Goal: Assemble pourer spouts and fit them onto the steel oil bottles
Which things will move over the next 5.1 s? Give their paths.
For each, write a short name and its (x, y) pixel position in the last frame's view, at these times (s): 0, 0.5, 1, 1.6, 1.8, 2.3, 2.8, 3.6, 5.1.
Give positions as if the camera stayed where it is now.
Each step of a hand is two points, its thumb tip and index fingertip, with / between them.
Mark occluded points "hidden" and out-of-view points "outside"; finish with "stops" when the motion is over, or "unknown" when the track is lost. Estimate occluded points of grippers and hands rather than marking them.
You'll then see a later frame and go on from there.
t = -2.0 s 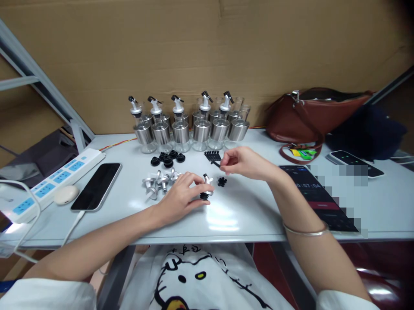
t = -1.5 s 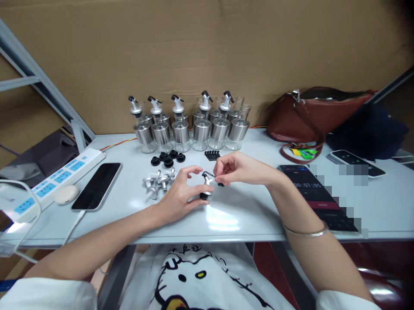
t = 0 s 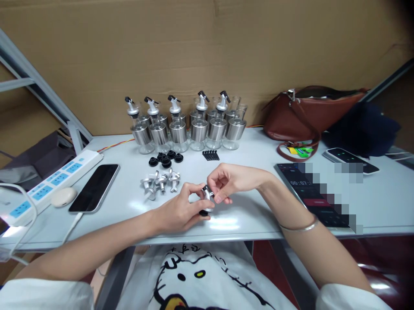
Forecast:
silver pourer spout with black stopper: (207, 201) (206, 203) (207, 205) (205, 189) (198, 186) (200, 185) (197, 172) (251, 119) (228, 136)
black spout lever: (206, 189) (209, 189) (207, 191) (200, 171) (197, 169) (199, 168) (196, 164) (250, 112) (241, 120)
steel and glass oil bottle: (235, 131) (235, 131) (235, 131) (235, 131) (235, 131) (235, 131) (235, 131) (238, 132) (204, 187)
left hand: (208, 216)/(211, 207) (205, 215)/(214, 209) (208, 220)/(214, 213) (202, 201)/(202, 188) (202, 198)/(201, 183) (197, 192)/(201, 183) (191, 181)/(199, 172) (187, 199)/(181, 214) (212, 214)/(207, 172)
right hand: (214, 207)/(220, 199) (214, 210)/(203, 185) (218, 213)/(203, 202) (202, 179)/(199, 185) (198, 177)/(198, 184) (201, 172)/(189, 179) (193, 180)/(193, 178) (243, 113)/(239, 113) (236, 118)/(215, 136)

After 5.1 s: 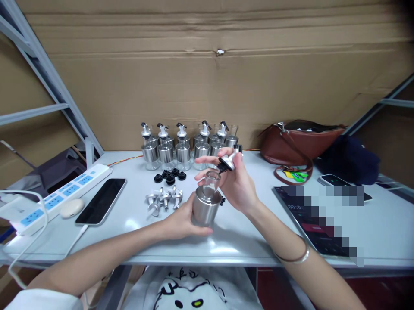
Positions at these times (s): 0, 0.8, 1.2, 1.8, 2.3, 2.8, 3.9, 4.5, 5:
silver pourer spout with black stopper: (228, 162) (213, 173) (213, 173) (215, 179) (198, 158) (261, 117) (238, 132) stops
black spout lever: (238, 148) (219, 160) (218, 160) (218, 166) (193, 147) (263, 109) (240, 126) stops
steel and glass oil bottle: (206, 205) (205, 210) (205, 209) (207, 211) (202, 195) (249, 150) (233, 156) stops
left hand: (213, 232)/(209, 191) (215, 236)/(210, 189) (216, 235)/(210, 187) (215, 236)/(209, 188) (212, 220)/(204, 186) (207, 206)/(204, 192) (194, 208)/(202, 196) (159, 169)/(166, 167) (172, 188)/(179, 191)
right hand: (233, 149)/(217, 160) (218, 164)/(202, 173) (217, 171)/(203, 174) (214, 179)/(204, 178) (201, 200)/(201, 179) (245, 143)/(256, 137) (239, 158)/(242, 149) (240, 159)/(238, 158) (230, 159)/(226, 159)

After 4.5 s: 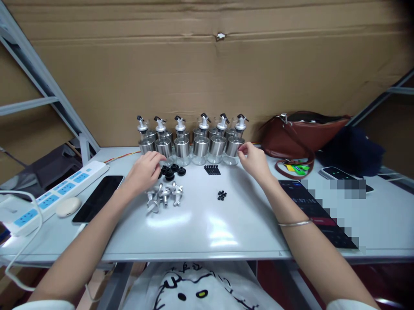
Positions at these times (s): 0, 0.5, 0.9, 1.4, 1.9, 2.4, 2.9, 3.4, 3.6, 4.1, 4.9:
silver spout body: hidden (176, 184) (183, 178) (199, 193) (204, 198) (204, 199) (202, 196) (204, 198) stops
small black plug: hidden hidden hidden hidden hidden (220, 192) (212, 184) (210, 189) (210, 190) (211, 192) (212, 194)
left hand: (158, 165)/(165, 163) (172, 184)/(179, 186) (178, 181)/(181, 182) (194, 199)/(201, 196) (207, 214)/(209, 202) (206, 215)/(210, 203) (204, 210)/(208, 203) (204, 210)/(208, 204) (204, 210)/(209, 204) (204, 213)/(208, 207) (203, 213)/(209, 207)
right hand: (241, 153)/(238, 152) (230, 153)/(226, 153) (219, 161)/(214, 163) (201, 187)/(201, 190) (215, 190)/(216, 193) (222, 197)/(218, 200) (215, 189)/(213, 187) (210, 191)/(213, 190) (209, 192)/(212, 190) (213, 194)/(205, 189) (213, 196)/(203, 198)

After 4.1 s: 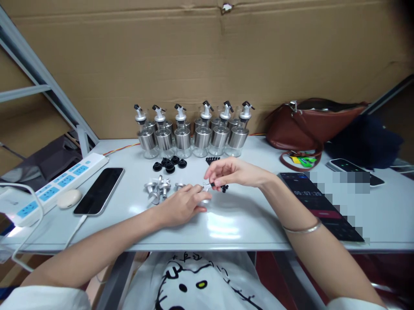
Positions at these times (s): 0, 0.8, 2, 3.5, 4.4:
silver spout body: (206, 192) (209, 191) (208, 179) (204, 183) (202, 188)
black ribbed stopper: hidden hidden (169, 165) (194, 184) (194, 188)
left hand: (205, 206)/(209, 199) (204, 206)/(210, 199) (171, 166)/(172, 162) (194, 188)/(196, 182) (198, 192)/(198, 188)
right hand: (215, 186)/(206, 182) (214, 188)/(204, 190) (212, 180)/(211, 177) (207, 189)/(211, 182) (204, 195)/(208, 186)

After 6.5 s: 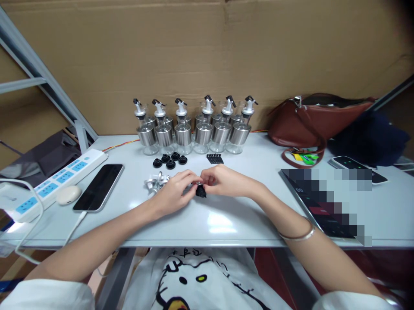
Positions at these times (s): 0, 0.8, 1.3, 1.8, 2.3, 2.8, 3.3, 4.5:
silver spout body: (200, 184) (197, 167) (199, 173) (197, 179) (197, 183) (196, 168) (196, 166) (204, 178)
black ribbed stopper: (201, 191) (197, 174) (199, 178) (197, 183) (197, 187) (197, 174) (196, 176) (202, 189)
left hand: (195, 185)/(204, 183) (192, 177)/(193, 169) (198, 184)/(193, 175) (195, 189)/(183, 180) (193, 195)/(183, 185) (193, 180)/(184, 170) (195, 180)/(196, 170) (201, 191)/(211, 184)
right hand: (207, 188)/(205, 190) (203, 181)/(201, 168) (204, 185)/(199, 173) (199, 191)/(195, 179) (201, 195)/(201, 185) (196, 184)/(203, 172) (197, 182)/(209, 173) (228, 164)/(224, 166)

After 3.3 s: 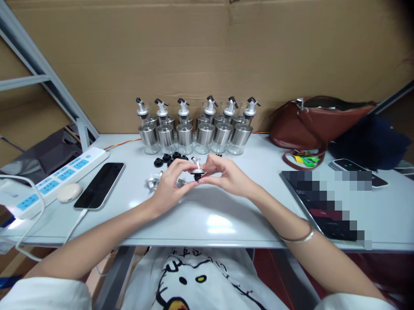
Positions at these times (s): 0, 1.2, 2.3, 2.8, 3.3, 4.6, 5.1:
silver spout body: (197, 166) (206, 178) (208, 181) (205, 178) (204, 175) (210, 190) (204, 177)
black ribbed stopper: (197, 176) (204, 189) (206, 192) (204, 188) (202, 186) (205, 202) (199, 187)
black spout lever: (221, 156) (222, 160) (226, 163) (207, 165) (206, 165) (212, 178) (208, 165)
left hand: (196, 180)/(197, 170) (202, 191)/(213, 184) (203, 194)/(211, 185) (201, 190)/(208, 181) (201, 188)/(206, 178) (202, 200)/(210, 192) (201, 192)/(211, 174)
right hand: (198, 181)/(211, 174) (228, 165)/(224, 167) (232, 167)/(231, 169) (213, 172)/(218, 169) (211, 178)/(216, 173) (216, 191)/(203, 190) (209, 177)/(207, 178)

